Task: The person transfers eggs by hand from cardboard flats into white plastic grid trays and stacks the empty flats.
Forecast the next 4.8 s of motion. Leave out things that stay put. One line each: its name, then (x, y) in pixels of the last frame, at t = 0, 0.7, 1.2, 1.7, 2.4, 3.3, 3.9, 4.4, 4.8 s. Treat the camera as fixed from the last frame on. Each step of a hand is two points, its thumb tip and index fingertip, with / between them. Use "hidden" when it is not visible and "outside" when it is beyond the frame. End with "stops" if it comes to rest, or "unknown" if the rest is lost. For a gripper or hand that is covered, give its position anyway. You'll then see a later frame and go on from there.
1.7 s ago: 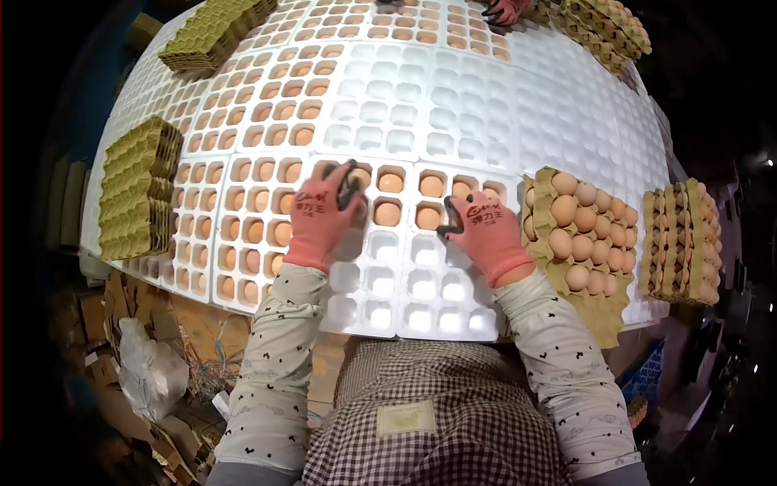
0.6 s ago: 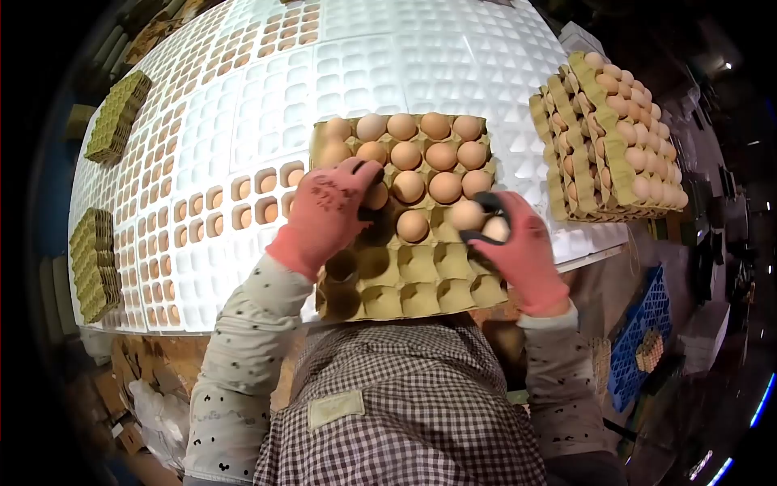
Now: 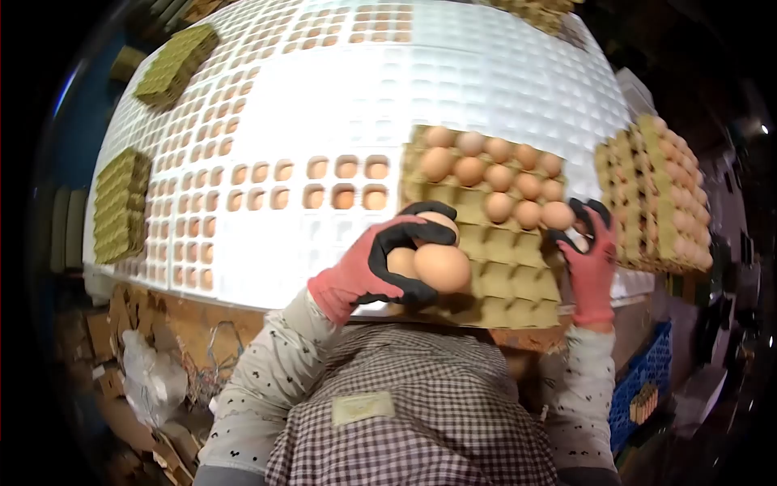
handful of brown eggs: (431, 255) (250, 226) stops
handful of brown eggs: (566, 224) (344, 228) hidden hidden (342, 228) stops
handful of brown eggs: hidden hidden (437, 161) (467, 171) (401, 234) (250, 257) stops
handful of brown eggs: hidden hidden (509, 210) (554, 220) (527, 205) (340, 260) stops
handful of brown eggs: hidden hidden hidden hidden (464, 142) (464, 142) (455, 125) (495, 146) (281, 242)
handful of brown eggs: hidden hidden hidden hidden hidden (493, 149) (577, 170) (537, 156) (372, 270)
left hand: (419, 298)/(438, 221) (239, 222)/(233, 201) (428, 187)/(438, 138) (460, 191)/(483, 156) (372, 198)/(424, 216) (274, 234)/(274, 197) (462, 125)/(460, 98) (497, 162)/(505, 138) (275, 246)/(291, 228)
right hand: (554, 240)/(573, 208) (351, 230)/(343, 209) (507, 229)/(524, 196) (553, 234)/(565, 201) (526, 219)/(533, 184) (410, 207)/(425, 180) (560, 186)/(569, 155) (533, 178)/(537, 141) (384, 311)/(385, 247)

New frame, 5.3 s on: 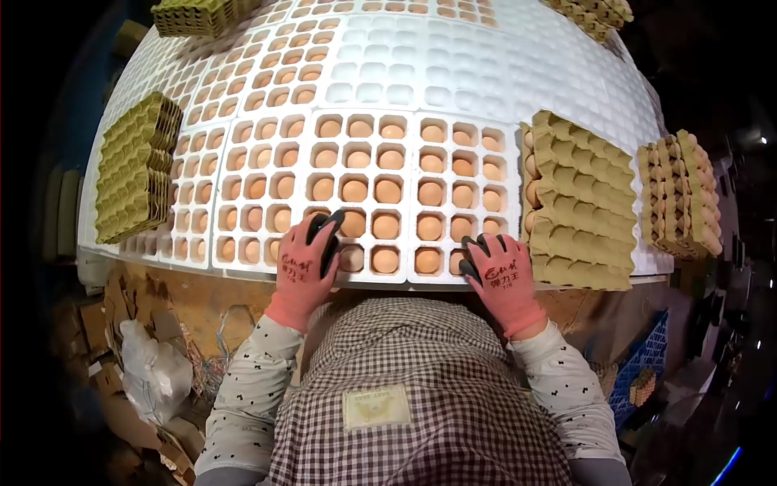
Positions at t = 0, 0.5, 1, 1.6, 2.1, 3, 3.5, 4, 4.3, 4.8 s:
cardboard egg flat: (583, 200) (558, 159) (88, 155) (131, 159) stops
handful of brown eggs: hidden hidden hidden hidden (565, 249) (573, 218) (376, 85) (378, 93) stops
handful of brown eggs: hidden hidden hidden hidden (630, 268) (623, 233) (461, 96) (468, 105) stops
handful of brown eggs: hidden hidden hidden hidden hidden hidden hidden hidden (567, 199) (628, 229)
handful of brown eggs: hidden hidden hidden hidden hidden hidden hidden hidden (560, 226) (621, 245)
left hand: (337, 254)/(332, 220) (336, 235)/(330, 192) (90, 220)/(96, 210) (429, 218)/(445, 157) (566, 266)/(563, 223) (588, 224)/(587, 212) (382, 85)/(376, 64) (367, 100)/(371, 71) (538, 241)/(548, 207) (586, 252)/(606, 215)
right hand: (471, 273)/(470, 244) (528, 295)/(544, 244) (499, 262)/(508, 212) (569, 282)/(581, 254) (621, 282)/(631, 259) (623, 237)/(621, 218) (467, 110)/(462, 84) (517, 101)/(514, 84) (563, 241)/(567, 217) (619, 259)/(629, 239)

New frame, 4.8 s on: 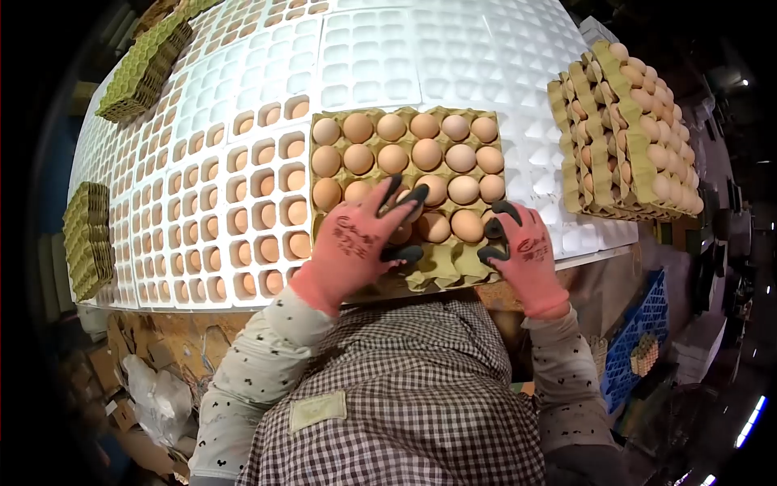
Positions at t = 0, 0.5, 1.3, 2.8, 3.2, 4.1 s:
handful of brown eggs: (391, 225) (384, 205) (172, 106) (196, 117) (196, 117) hidden
handful of brown eggs: (498, 227) (522, 218) (426, 177) (272, 92) stops
handful of brown eggs: hidden hidden hidden (320, 188) (384, 183) (205, 89)
handful of brown eggs: hidden hidden hidden (492, 186) (527, 202) (267, 94)
left hand: (400, 255)/(414, 198) (391, 243)/(397, 209) (207, 121)/(195, 100) (324, 205)/(320, 162) (391, 185)/(396, 161) (212, 97)/(200, 83)
right hand: (493, 249)/(500, 219) (518, 234)/(530, 195) (395, 188)/(409, 145) (482, 219)/(496, 176) (544, 191)/(526, 171) (263, 102)/(267, 72)

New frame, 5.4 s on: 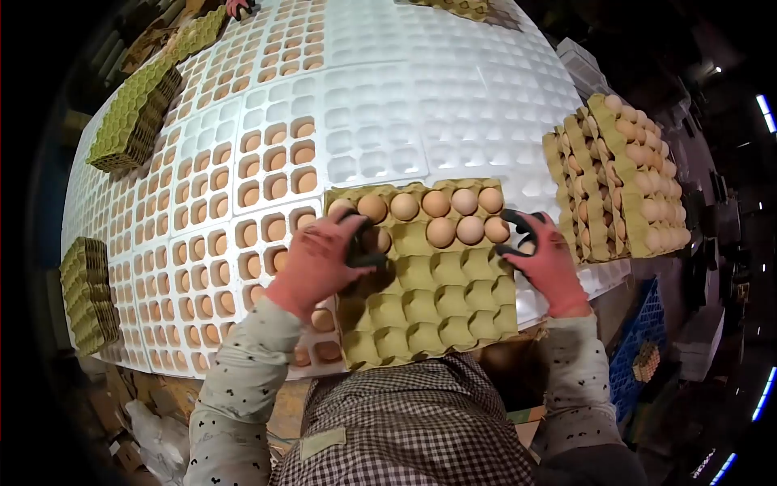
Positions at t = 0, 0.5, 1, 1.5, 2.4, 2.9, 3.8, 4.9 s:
cardboard egg flat: (424, 270) (424, 270) (424, 270) (424, 270) (424, 270) (424, 270) (424, 270) (176, 325)
handful of brown eggs: (367, 239) (438, 226) (252, 159) (206, 141) (206, 141) hidden hidden hidden
handful of brown eggs: (510, 231) (487, 224) (294, 156) (278, 113) (278, 113) (278, 113) hidden hidden
handful of brown eggs: (371, 208) (371, 208) hidden hidden (370, 205) (431, 186) (196, 108) hidden
handful of brown eggs: (465, 202) (465, 202) hidden hidden (484, 200) (475, 195) (291, 68) hidden
left hand: (365, 262)/(362, 219) (441, 241)/(450, 219) (233, 157)/(237, 149) (198, 136)/(191, 125) (359, 234)/(371, 192) (437, 207)/(427, 172) (197, 114)/(190, 104) (171, 378)/(148, 374)
right hand: (505, 251)/(511, 213) (484, 251)/(485, 213) (300, 168)/(300, 137) (290, 111)/(290, 90) (501, 224)/(504, 188) (478, 213)/(478, 175) (294, 89)/(291, 68) (543, 366)/(557, 327)

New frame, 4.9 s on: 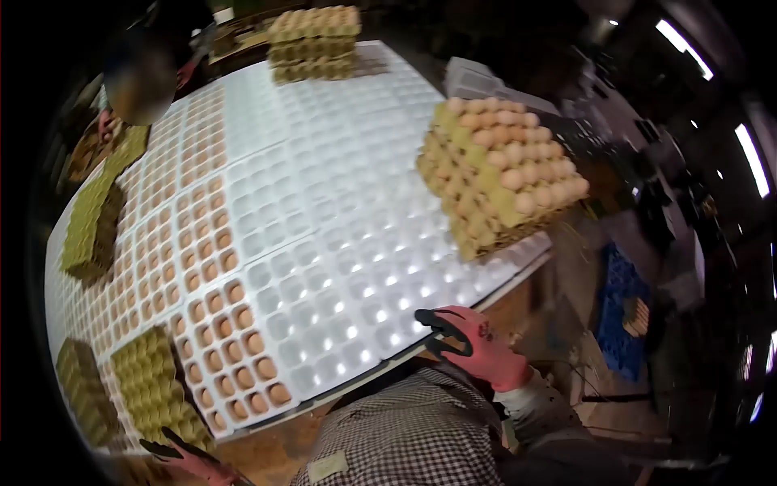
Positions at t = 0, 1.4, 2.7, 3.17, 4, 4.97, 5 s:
handful of brown eggs: hidden (514, 166) (321, 238) (321, 238) (321, 238) hidden hidden
handful of brown eggs: hidden (569, 188) (360, 231) stops
handful of brown eggs: hidden hidden hidden (489, 153) (535, 177) (290, 280) (291, 280)
handful of brown eggs: hidden hidden hidden (596, 181) (566, 173) (373, 251) (372, 253)
left hand: (160, 430)/(143, 432) (530, 185)/(532, 163) (329, 230)/(321, 202) (510, 155)/(506, 130) (556, 153)/(546, 147) (292, 274)/(278, 253) (298, 266)/(286, 243)
right hand: (440, 351)/(434, 312) (578, 212)/(570, 180) (538, 208)/(530, 174) (597, 178)/(590, 160) (578, 176)/(573, 151) (401, 246)/(392, 219) (411, 239)/(402, 211)

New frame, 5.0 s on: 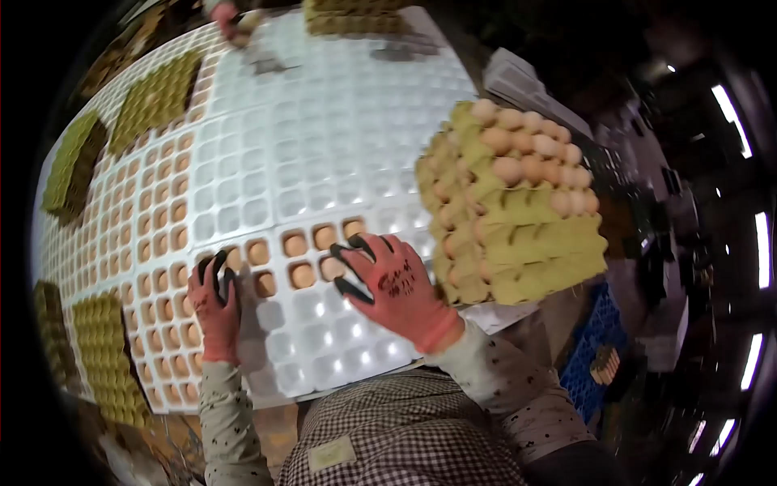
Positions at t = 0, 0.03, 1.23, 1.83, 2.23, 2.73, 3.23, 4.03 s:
handful of brown eggs: hidden hidden (559, 160) (258, 309) (232, 327) hidden hidden hidden
handful of brown eggs: hidden hidden (587, 201) (367, 327) (342, 299) (410, 301) hidden hidden
handful of brown eggs: hidden hidden hidden hidden hidden hidden (529, 124) (541, 153)
handful of brown eggs: hidden hidden hidden hidden hidden (589, 184) (602, 182) (613, 165)
left hand: (233, 278)/(221, 252) (239, 274)/(228, 245) (549, 192)/(562, 162) (278, 327)/(256, 303) (226, 318)/(211, 294) (439, 205)/(459, 146) (538, 135)/(533, 111) (546, 120)/(538, 145)
right hand: (356, 288)/(353, 252) (364, 296)/(361, 256) (581, 229)/(585, 190) (375, 355)/(358, 313) (352, 303)/(346, 271) (588, 202)/(592, 179) (594, 196)/(599, 164) (607, 182)/(620, 152)

